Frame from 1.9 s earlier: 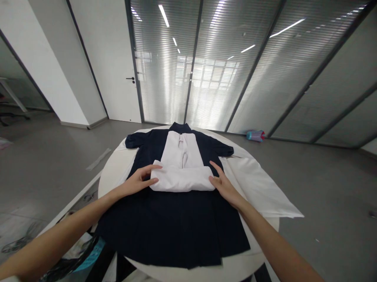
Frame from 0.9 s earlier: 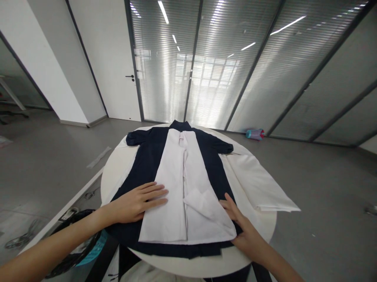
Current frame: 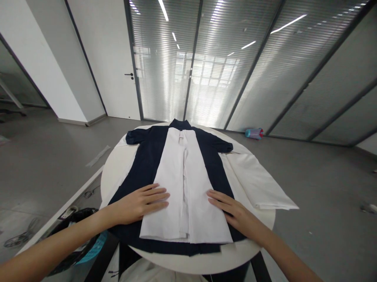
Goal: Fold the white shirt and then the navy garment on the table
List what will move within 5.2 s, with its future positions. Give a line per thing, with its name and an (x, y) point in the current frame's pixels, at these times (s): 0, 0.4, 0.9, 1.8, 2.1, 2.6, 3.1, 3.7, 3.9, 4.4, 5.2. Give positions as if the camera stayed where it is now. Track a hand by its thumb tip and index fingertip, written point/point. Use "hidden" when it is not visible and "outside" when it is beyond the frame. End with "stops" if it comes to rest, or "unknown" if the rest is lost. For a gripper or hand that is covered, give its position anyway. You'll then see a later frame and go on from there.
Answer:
white shirt: (184, 183) (183, 164) (183, 161) (182, 158) (182, 159) (182, 160) (183, 167) stops
left hand: (152, 207)/(171, 206) (161, 178)/(167, 179) (159, 172)/(158, 157) (174, 167)/(177, 158) (178, 172)/(180, 162) (166, 135)/(164, 136) (177, 130)/(173, 128) (167, 143)/(173, 139) (165, 154)/(169, 154) (164, 155)/(165, 158) (177, 151)/(179, 144)
right hand: (220, 210)/(206, 202) (211, 178)/(205, 182) (208, 170)/(209, 161) (185, 171)/(186, 160) (187, 176)/(187, 164) (202, 142)/(201, 141) unknown

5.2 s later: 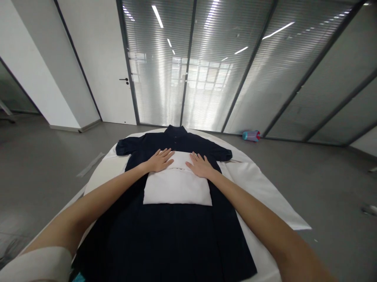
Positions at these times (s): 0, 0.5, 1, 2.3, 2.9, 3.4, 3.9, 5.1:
white shirt: (178, 179) (177, 178) (178, 173) (178, 157) (178, 162) (179, 161) (179, 160) (266, 166)
left hand: (171, 161)/(174, 153) (145, 205)/(161, 195) (147, 194)/(162, 183) (160, 153)/(158, 155) (174, 155)/(176, 150) (176, 155)/(177, 151) (168, 158)/(172, 152) (252, 164)/(261, 164)
right hand: (186, 164)/(189, 155) (208, 206)/(200, 197) (209, 188)/(202, 182) (198, 157)/(199, 158) (174, 157)/(175, 151) (184, 150)/(185, 144) (190, 150)/(189, 151) (276, 154)/(275, 155)

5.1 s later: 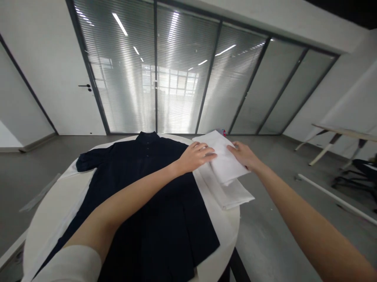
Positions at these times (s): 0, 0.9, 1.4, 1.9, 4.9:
white shirt: (221, 157) (224, 185) (224, 187) (218, 183) (218, 183)
navy short-sleeved shirt: (144, 208) (144, 208) (144, 208) (144, 208) (145, 194)
left hand: (208, 157)/(215, 156) (223, 175)/(217, 162) (226, 185)/(215, 166) (203, 171)/(201, 157) (85, 159)/(80, 151)
right hand: (225, 147)/(226, 148) (218, 162)/(213, 158) (217, 165)/(217, 162) (223, 160)/(229, 166) (198, 148)/(199, 141)

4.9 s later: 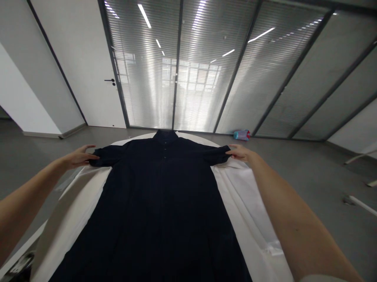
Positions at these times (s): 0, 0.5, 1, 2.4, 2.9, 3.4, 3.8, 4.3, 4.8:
navy short-sleeved shirt: (160, 208) (166, 211) (170, 216) (168, 216) (169, 216) (169, 214) (171, 214) (172, 214) (166, 209)
left hand: (102, 157)/(98, 147) (208, 160)/(208, 160) (221, 164)/(220, 162) (212, 153)/(211, 154) (217, 164)/(217, 162) unknown
right hand: (224, 154)/(226, 145) (226, 151)/(226, 145) (228, 153)/(226, 145) (224, 151)/(223, 148) (220, 151)/(220, 149) (223, 149)/(225, 148) (223, 147)/(224, 145) (227, 150)/(225, 149) (225, 154)/(222, 153)

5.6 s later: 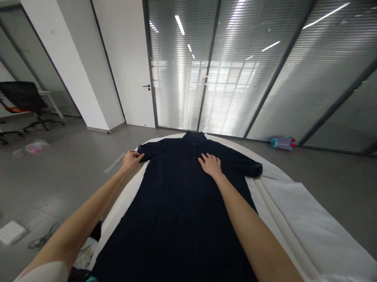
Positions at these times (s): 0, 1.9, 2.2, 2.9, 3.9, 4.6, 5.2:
navy short-sleeved shirt: (183, 208) (190, 214) (188, 212) (191, 213) (190, 210) (189, 209) (184, 195)
left hand: (144, 155)/(141, 159) (148, 146)/(142, 146) (157, 143)/(152, 138) (177, 151)/(176, 148) (179, 155)/(178, 149) (177, 153)/(175, 146) (184, 163)/(184, 156)
right hand: (199, 159)/(202, 155) (251, 163)/(256, 164) unknown

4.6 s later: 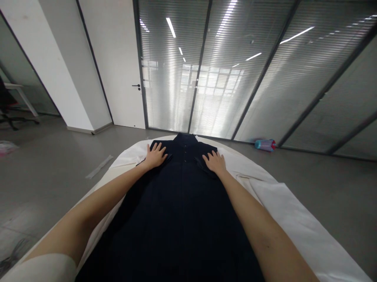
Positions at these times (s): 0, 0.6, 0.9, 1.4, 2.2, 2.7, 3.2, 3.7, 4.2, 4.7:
navy short-sleeved shirt: (180, 213) (175, 199) (176, 198) (179, 203) (182, 200) (184, 202) (184, 258) (184, 258) (179, 259) (174, 268)
left hand: (167, 155)/(166, 148) (175, 165)/(175, 158) (175, 165)/(175, 159) (175, 164)/(174, 159) (183, 148)/(185, 145) (184, 157)/(184, 151) outside/(192, 267) outside outside outside
right hand: (204, 156)/(208, 153) (190, 137)/(188, 138) (190, 139)/(189, 139) (196, 150)/(191, 148) (186, 148)/(188, 144) (191, 150)/(194, 144) (212, 237)/(205, 220) outside outside outside

